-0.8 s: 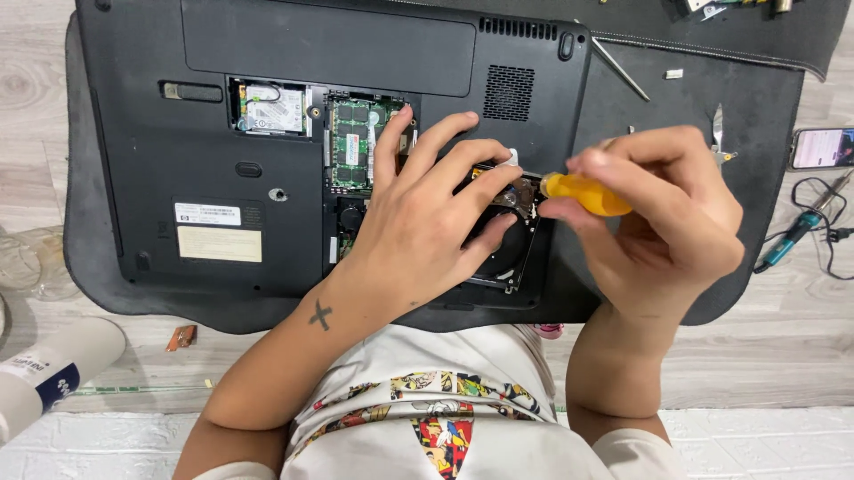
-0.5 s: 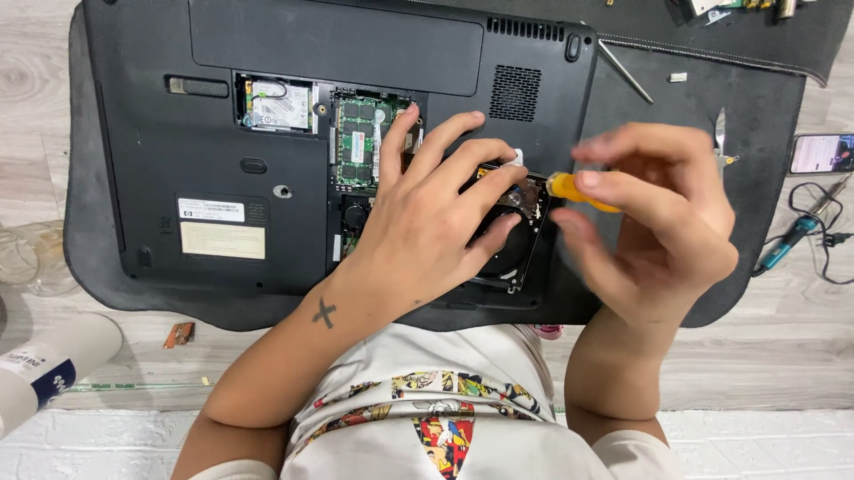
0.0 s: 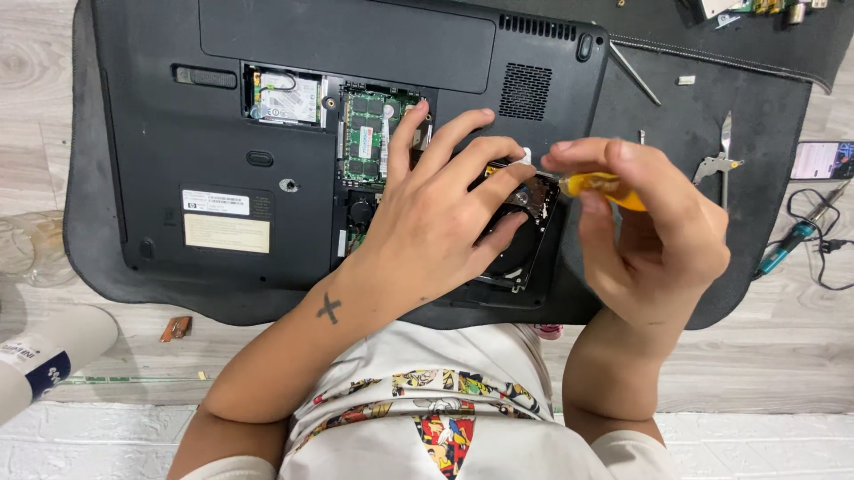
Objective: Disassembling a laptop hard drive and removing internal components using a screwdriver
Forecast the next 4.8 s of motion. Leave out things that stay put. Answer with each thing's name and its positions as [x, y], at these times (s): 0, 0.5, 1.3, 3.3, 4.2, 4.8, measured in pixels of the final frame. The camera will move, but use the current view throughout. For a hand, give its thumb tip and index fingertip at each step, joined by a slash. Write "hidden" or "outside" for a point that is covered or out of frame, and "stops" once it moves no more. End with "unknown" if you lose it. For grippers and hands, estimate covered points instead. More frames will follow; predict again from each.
yellow-handled screwdriver: [600, 188] [644, 203] [679, 248] [707, 250] [628, 226] [602, 225]
left hand: [521, 209]/[524, 171] [516, 208]/[525, 175] [520, 172]/[530, 192] outside [529, 282]/[523, 187] [533, 283]/[519, 187]
right hand: [595, 181]/[615, 149] [650, 198]/[695, 170] [672, 239]/[705, 227] [697, 248]/[773, 225] [614, 237]/[663, 204] [580, 240]/[627, 205]

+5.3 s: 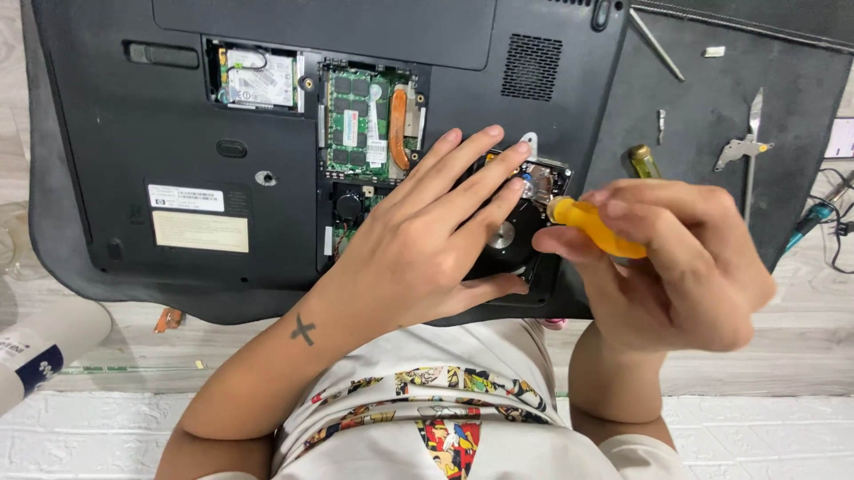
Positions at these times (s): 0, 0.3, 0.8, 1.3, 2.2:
left hand: [535, 281]/[515, 187] [539, 281]/[516, 184] [538, 281]/[518, 186] [536, 283]/[515, 185] [511, 176]/[505, 187]
right hand: [544, 224]/[619, 210] [575, 199]/[628, 226] [602, 187]/[610, 218] [592, 226]/[569, 235] [594, 190]/[585, 224]

